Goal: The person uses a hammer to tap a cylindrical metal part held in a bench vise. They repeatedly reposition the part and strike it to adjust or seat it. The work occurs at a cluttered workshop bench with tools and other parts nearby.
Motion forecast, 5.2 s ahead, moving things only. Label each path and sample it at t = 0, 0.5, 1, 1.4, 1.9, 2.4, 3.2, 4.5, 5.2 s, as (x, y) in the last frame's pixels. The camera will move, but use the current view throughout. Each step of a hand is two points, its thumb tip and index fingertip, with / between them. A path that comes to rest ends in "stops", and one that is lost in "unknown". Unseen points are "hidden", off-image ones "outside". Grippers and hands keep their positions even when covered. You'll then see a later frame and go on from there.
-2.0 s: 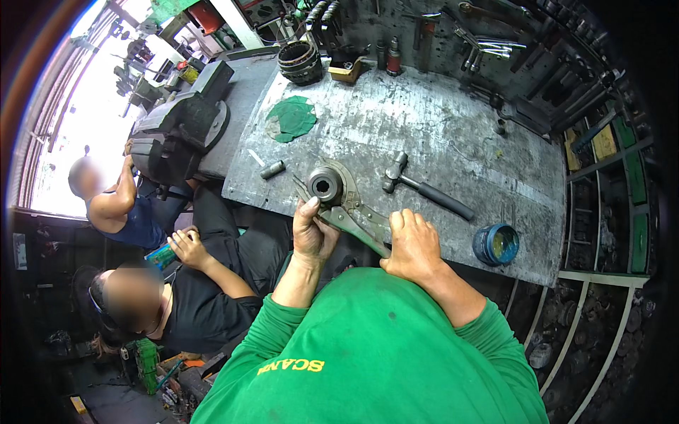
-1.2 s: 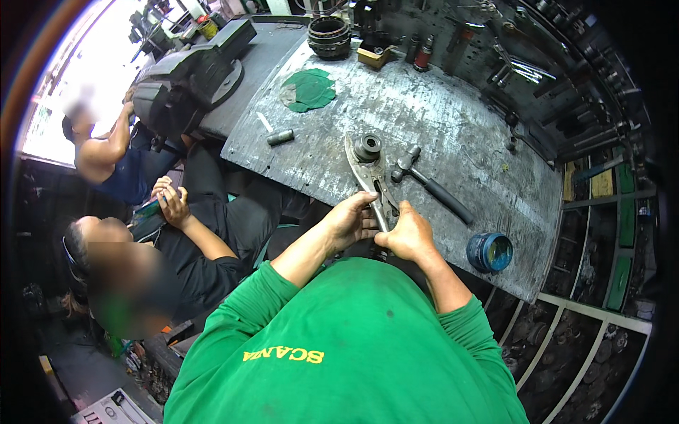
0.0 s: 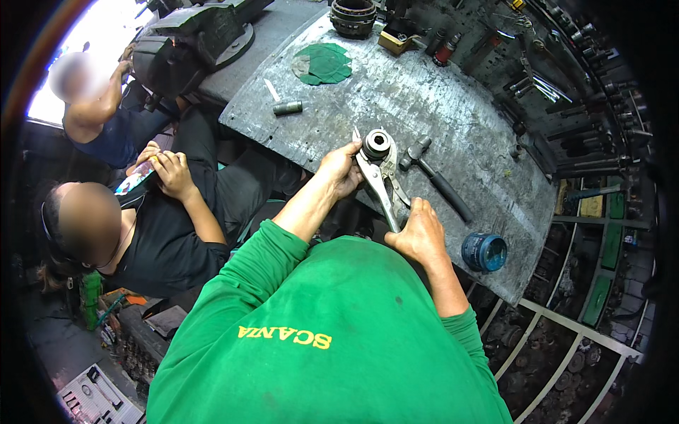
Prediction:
large locking pliers: (382, 182) (383, 182) (375, 187) (367, 191) (367, 189) (378, 184) (391, 182) (374, 156) (344, 201)
cylindrical metal part: (377, 145) (378, 145) (370, 150) (356, 157) (356, 154) (377, 148) (392, 151) (373, 121) (352, 177)
left hand: (355, 141)/(371, 142) (357, 141)/(374, 142) (351, 146)/(369, 148) (335, 152)/(352, 150) (335, 150)/(352, 148) (344, 138)/(371, 145) (372, 191)/(367, 198) (397, 182)/(393, 190) (360, 242)/(353, 231)
right hand: (394, 235)/(415, 208) (395, 234)/(417, 206) (393, 237)/(412, 211) (381, 241)/(401, 216) (381, 241)/(401, 215) (386, 238)/(407, 215) (395, 236)/(417, 212) (379, 224)/(382, 188) (377, 261)/(375, 235)

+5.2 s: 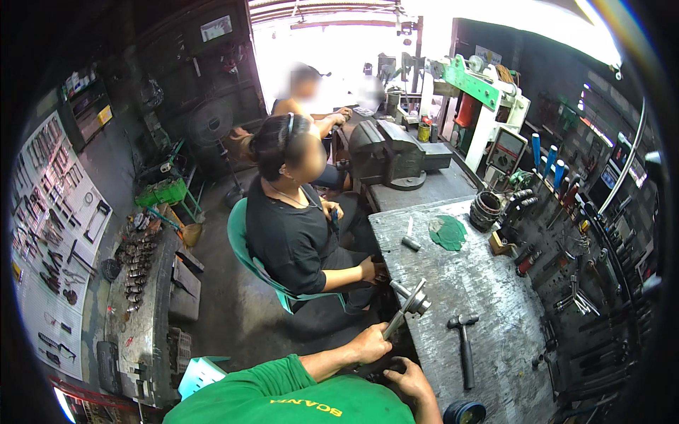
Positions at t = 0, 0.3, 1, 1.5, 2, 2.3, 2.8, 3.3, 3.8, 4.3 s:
large locking pliers: (401, 314) (342, 327) (176, 341) (170, 309) (156, 283) (146, 264) (161, 241) (177, 205) (205, 180) (219, 177)
cylindrical metal part: (417, 303) (357, 315) (159, 318) (153, 291) (142, 268) (135, 252) (156, 229) (175, 192) (209, 167) (225, 166)
left hand: (389, 345)/(390, 338) (331, 359)/(331, 351) (198, 349)/(194, 341) (188, 311)/(184, 307) (172, 283)/(170, 280) (157, 264)/(158, 264) (171, 243)/(171, 243) (188, 210)/(187, 210) (212, 186)/(210, 187) (225, 185)/(224, 186)
right hand: (385, 373)/(395, 360) (345, 384)/(360, 369) (219, 377)/(225, 387) (204, 337)/(213, 339) (186, 304)/(194, 303) (169, 286)/(176, 282) (173, 263)/(180, 254) (185, 223)/(193, 219) (200, 200)/(214, 197) (211, 189)/(205, 193)

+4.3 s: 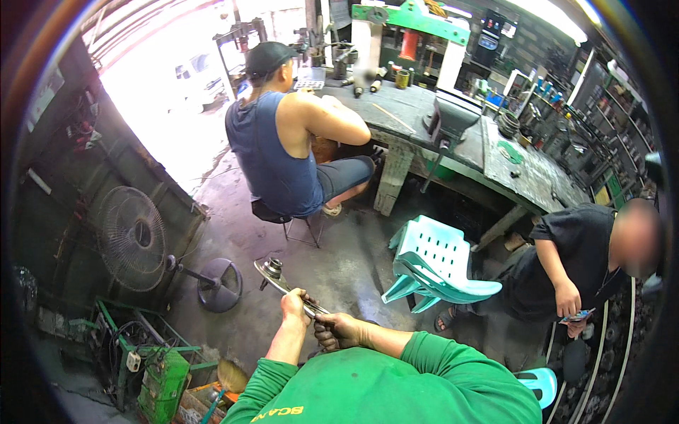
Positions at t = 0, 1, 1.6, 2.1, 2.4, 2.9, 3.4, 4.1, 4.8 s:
large locking pliers: (286, 290) (282, 283) (283, 278) (272, 278) (267, 283) (258, 287) (252, 267) (254, 253) (255, 251)
cylindrical metal part: (272, 269) (265, 256) (272, 252) (258, 254) (253, 259) (241, 264) (238, 255) (240, 240) (242, 239)
left hand: (301, 289)/(302, 292) (300, 286)/(304, 290) (307, 284)/(306, 290) (296, 285)/(295, 289) (289, 290)/(287, 291) (278, 284)/(278, 287) (269, 257)/(269, 265) (272, 246)/(272, 250) (272, 244)/(272, 249)
right hand: (314, 315)/(324, 327) (312, 322)/(321, 289) (305, 315)/(308, 298) (295, 315)/(301, 302) (284, 326)/(285, 303) (286, 316)/(287, 301) (287, 290)/(291, 281) (293, 265)/(295, 261) (290, 263)/(293, 258)

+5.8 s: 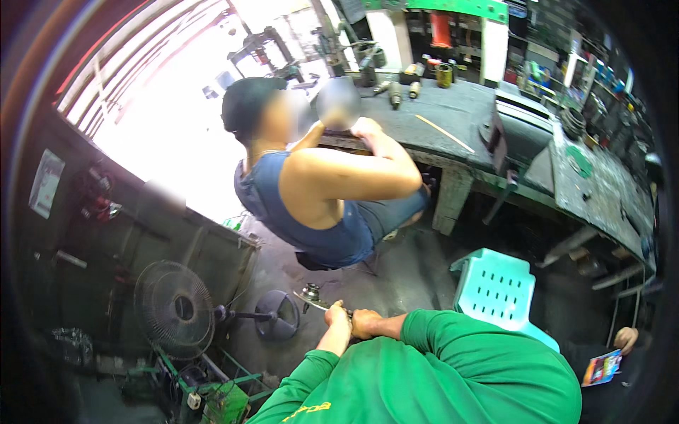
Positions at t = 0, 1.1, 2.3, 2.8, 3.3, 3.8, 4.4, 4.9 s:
large locking pliers: (320, 307) (333, 332) (369, 350) hidden hidden hidden (558, 349) (609, 259)
cylindrical metal part: (311, 293) (351, 314) (383, 334) (429, 371) (469, 401) (513, 372) (560, 328) (608, 241)
left hand: (340, 298)/(339, 305) (344, 328)/(342, 333) (378, 347)/(378, 353) (421, 407)/(413, 405) (474, 418)/(464, 420) (525, 402)/(514, 407) (564, 355)/(557, 359) (618, 273)/(609, 271)
right hand: (350, 330)/(358, 325) (405, 361)/(407, 358) (525, 363)/(527, 367) (541, 388)/(540, 390) (586, 319)/(586, 319) (615, 260)/(613, 255) (626, 223)/(626, 215) (618, 219)/(619, 213)

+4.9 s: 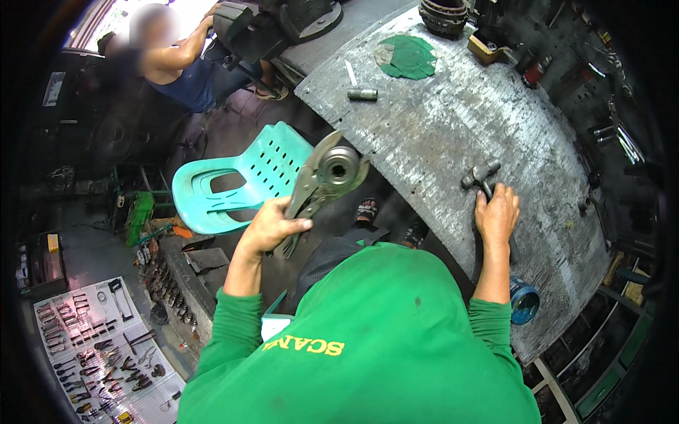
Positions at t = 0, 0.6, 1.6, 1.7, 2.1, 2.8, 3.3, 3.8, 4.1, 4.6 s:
large locking pliers: (308, 191) (347, 137) (351, 148) stops
cylindrical metal part: (338, 170) (379, 127) (380, 154) stops
ball-peen hammer: (494, 206) (496, 211) (437, 165) (441, 166) (431, 160) (427, 173) (427, 177) (435, 172) (438, 170) (431, 166)
left hand: (310, 223)/(309, 209) (340, 161)/(343, 152) (345, 162)/(343, 155) stops
right hand: (481, 193)/(494, 189) (486, 201)/(499, 196) (432, 144)/(433, 160) (435, 142)/(436, 160) (425, 132)/(430, 153) (424, 146)/(423, 165) (433, 146)/(424, 163) (443, 140)/(430, 156) (439, 137)/(429, 152) (424, 136)/(429, 154)

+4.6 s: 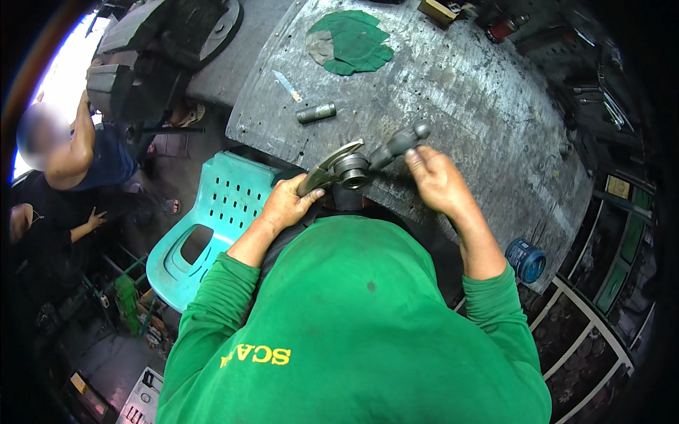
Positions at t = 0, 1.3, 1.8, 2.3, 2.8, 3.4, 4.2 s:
ball-peen hammer: (428, 182) (426, 183) (439, 178) (431, 182) (418, 188) stops
left hand: (324, 191)/(317, 183) (321, 191)/(307, 189) (316, 191)/(301, 188) (313, 193)/(298, 189) (312, 192)/(297, 187) (312, 194)/(300, 186) (322, 193)/(317, 182)
right hand: (409, 146)/(414, 159) (407, 149)/(409, 163) (426, 141)/(422, 155) (414, 144)/(411, 156) (399, 157)/(397, 170) stops

